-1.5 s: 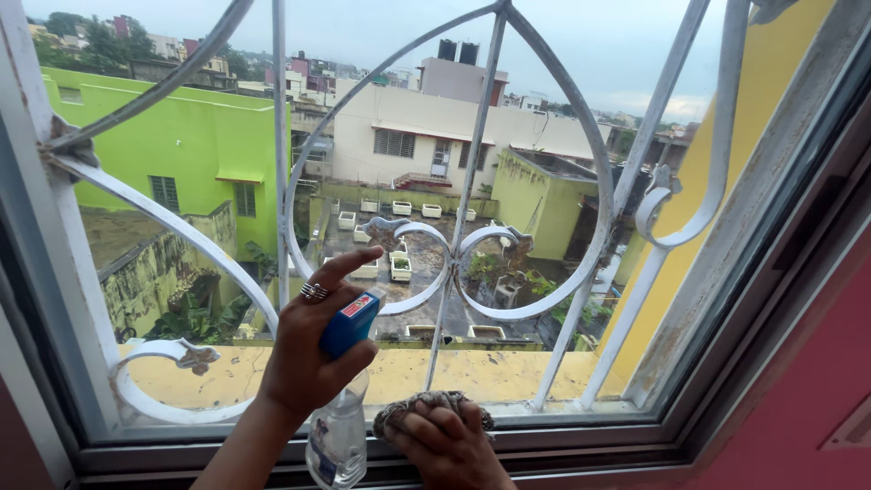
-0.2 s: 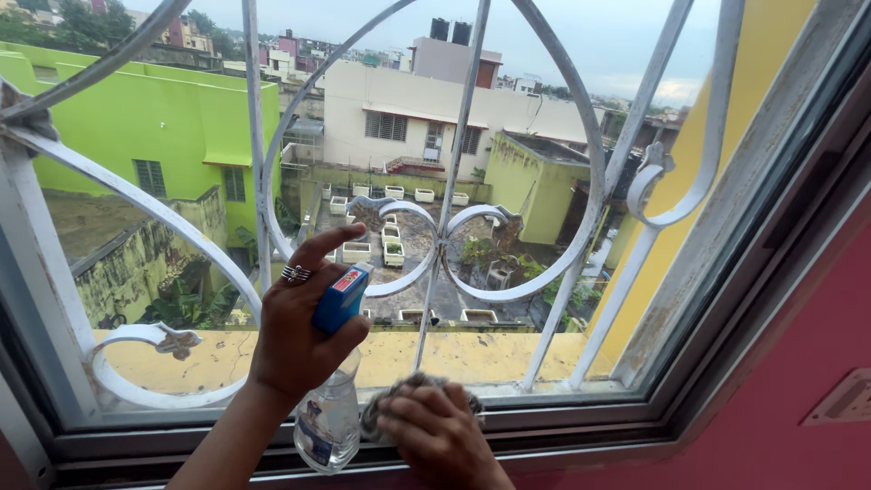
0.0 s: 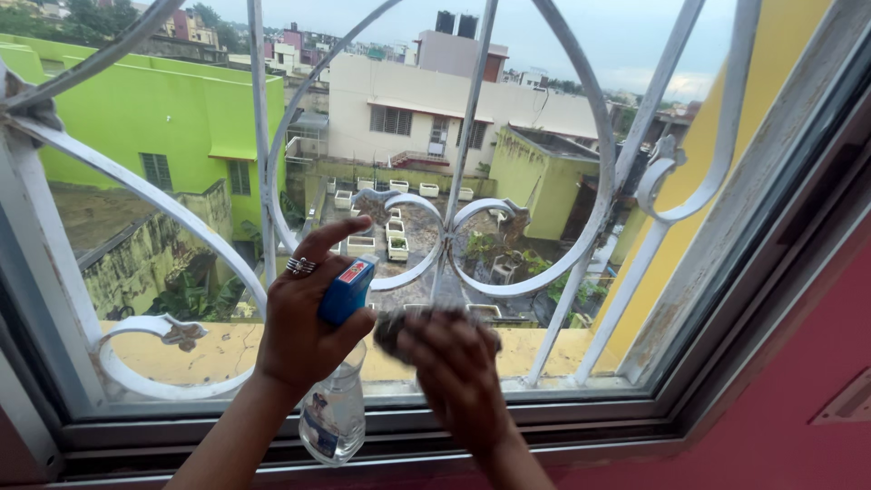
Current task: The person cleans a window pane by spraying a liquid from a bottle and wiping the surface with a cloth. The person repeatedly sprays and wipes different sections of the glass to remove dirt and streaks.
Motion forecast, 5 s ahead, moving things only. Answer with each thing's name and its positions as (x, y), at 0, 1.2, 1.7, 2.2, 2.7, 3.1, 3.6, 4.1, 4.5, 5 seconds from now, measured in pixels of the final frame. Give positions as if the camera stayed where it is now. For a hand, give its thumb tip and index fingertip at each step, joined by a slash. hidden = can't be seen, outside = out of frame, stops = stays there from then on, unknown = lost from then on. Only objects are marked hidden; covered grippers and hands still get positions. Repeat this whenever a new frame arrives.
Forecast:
clear spray bottle with blue trigger head: (336, 365) (336, 366) (336, 363) (339, 363) (340, 359) (340, 362) (343, 364) (348, 366) (342, 376) (323, 253)
bunched grey cleaning cloth: (433, 332) (448, 313) (426, 393) (445, 309) (438, 371) (427, 369) (433, 340) (434, 401) (428, 383) (469, 179)
left hand: (369, 311)/(364, 274) (371, 312)/(364, 279) (368, 312)/(364, 280) (370, 309)/(361, 284) (371, 308)/(366, 277) (372, 309)/(362, 281) (374, 308)/(363, 282) (378, 307)/(369, 283) (372, 327)/(361, 295) (348, 215)/(351, 221)
right hand: (423, 365)/(409, 340) (430, 344)/(418, 317) (405, 419)/(386, 407) (434, 341)/(423, 310) (420, 400)/(402, 382) (412, 392)/(405, 378) (416, 369)/(391, 347) (416, 429)/(390, 423) (433, 415)/(418, 386) (470, 222)/(472, 172)

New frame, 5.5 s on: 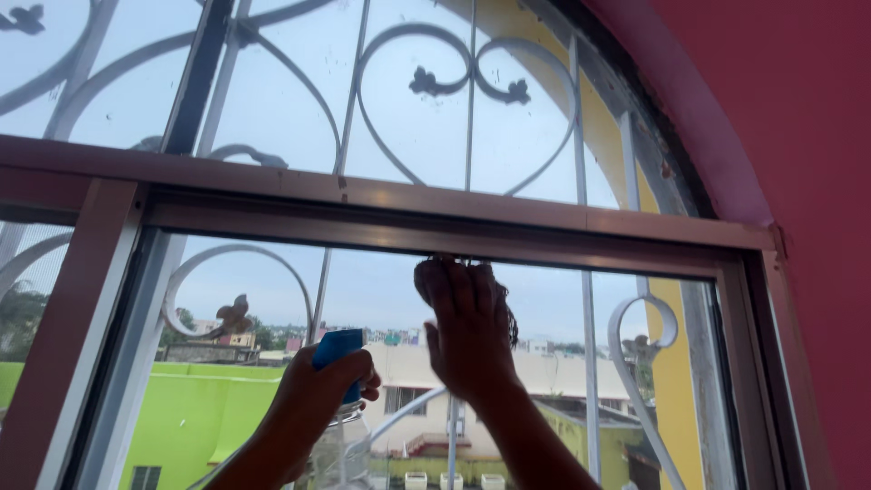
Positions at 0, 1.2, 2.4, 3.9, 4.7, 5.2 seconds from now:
clear spray bottle with blue trigger head: (339, 429) (317, 305) (300, 314) (298, 316) stops
bunched grey cleaning cloth: (457, 289) (454, 233) (453, 235) (410, 234) (412, 262) (414, 259)
left hand: (368, 361)/(366, 374) (332, 238)/(323, 234) (320, 257)/(325, 260) (316, 263)/(332, 262) (313, 273)/(332, 273) (310, 274)/(331, 273)
right hand: (427, 331)/(432, 267) (392, 328)/(427, 212) (407, 293)/(425, 214) (416, 265)/(375, 245) (412, 281)/(387, 272) (404, 278)/(380, 261)

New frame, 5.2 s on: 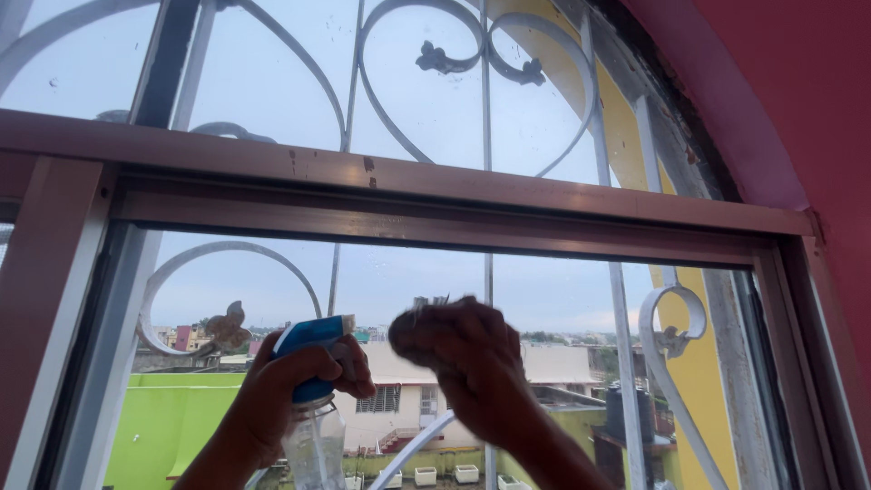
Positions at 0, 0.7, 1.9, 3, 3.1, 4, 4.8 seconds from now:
clear spray bottle with blue trigger head: (314, 425) (312, 437) (311, 455) (310, 460) (308, 461) (308, 469) (304, 467)
bunched grey cleaning cloth: (442, 333) (460, 295) (445, 432) (452, 400) (455, 324) (440, 328) (447, 422)
left hand: (327, 364)/(350, 358) (325, 373)/(348, 362) (323, 380)/(344, 370) (322, 389)/(345, 370) (322, 397)/(346, 381) stops
right hand: (432, 356)/(406, 340) (440, 324)/(423, 302) outside/(414, 471) (414, 435)/(415, 434) (415, 357)/(423, 345) (396, 357)/(398, 347) (401, 458)/(402, 470)

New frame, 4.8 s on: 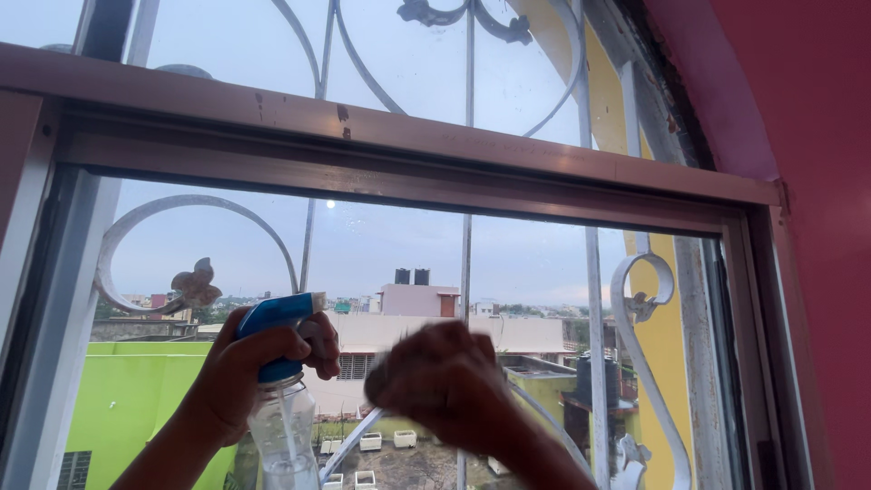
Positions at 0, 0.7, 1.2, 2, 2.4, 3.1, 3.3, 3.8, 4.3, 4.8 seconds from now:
clear spray bottle with blue trigger head: (280, 408) (281, 421) (278, 414) (279, 422) (279, 427) (282, 435) stops
bunched grey cleaning cloth: (422, 367) (413, 399) (415, 268) (423, 272) (409, 360) (427, 298) (419, 352) (432, 300) (422, 399) (431, 292)
right hand: (376, 400)/(378, 411) (375, 435)/(379, 427) (383, 299)/(383, 284) (391, 300)/(397, 287) (366, 394)/(370, 384) (392, 325)/(395, 313) (381, 384)/(387, 377) (393, 329)/(399, 319) (378, 432)/(386, 428) (397, 314)/(403, 301)

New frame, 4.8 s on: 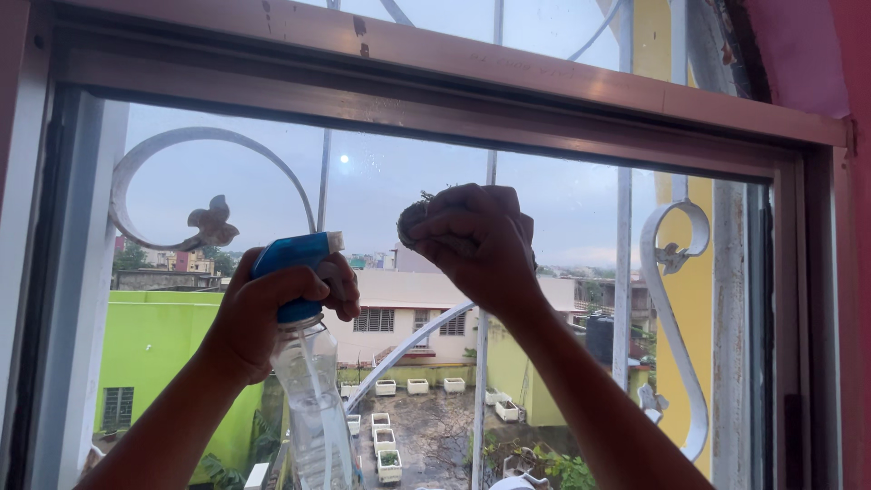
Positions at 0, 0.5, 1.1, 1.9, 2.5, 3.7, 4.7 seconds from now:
clear spray bottle with blue trigger head: (305, 361) (306, 374) (310, 383) (308, 377) (303, 381) (302, 384) (307, 376)
bunched grey cleaning cloth: (452, 226) (432, 376) (443, 258) (446, 258) (431, 373) (439, 371) (432, 364)
left hand: (314, 289)/(337, 277) (313, 293)/(336, 287) (316, 295)/(340, 290) (315, 297)/(338, 285) (312, 298)/(335, 288) (312, 308)/(332, 291) (343, 304)/(346, 305)
right hand: (417, 248)/(423, 234) (389, 412)/(393, 406) (405, 279)/(409, 267) (406, 284)/(410, 282) (387, 408)/(398, 404) (400, 415)/(406, 414) (389, 399)/(404, 397)

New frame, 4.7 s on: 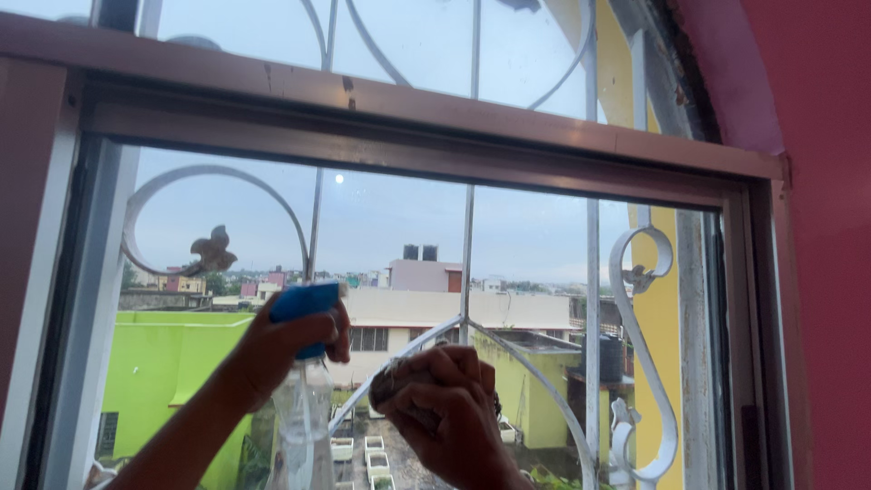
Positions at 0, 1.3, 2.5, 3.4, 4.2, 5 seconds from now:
clear spray bottle with blue trigger head: (302, 395) (291, 420) (288, 437) (286, 458) (289, 465) (282, 485)
bunched grey cleaning cloth: (422, 381) (413, 234) (411, 378) (410, 388) (418, 368) (422, 355)
left hand: (337, 325)/(340, 325) (323, 363)/(334, 354) (316, 371)/(329, 355) (317, 387)/(328, 373) (320, 394)/(331, 380) (314, 399)/(326, 388)
right hand: (381, 416)/(395, 413) (379, 249)/(388, 233) (372, 405)/(380, 399) (372, 415)/(383, 417) (384, 389)/(393, 390) (386, 375)/(397, 372)

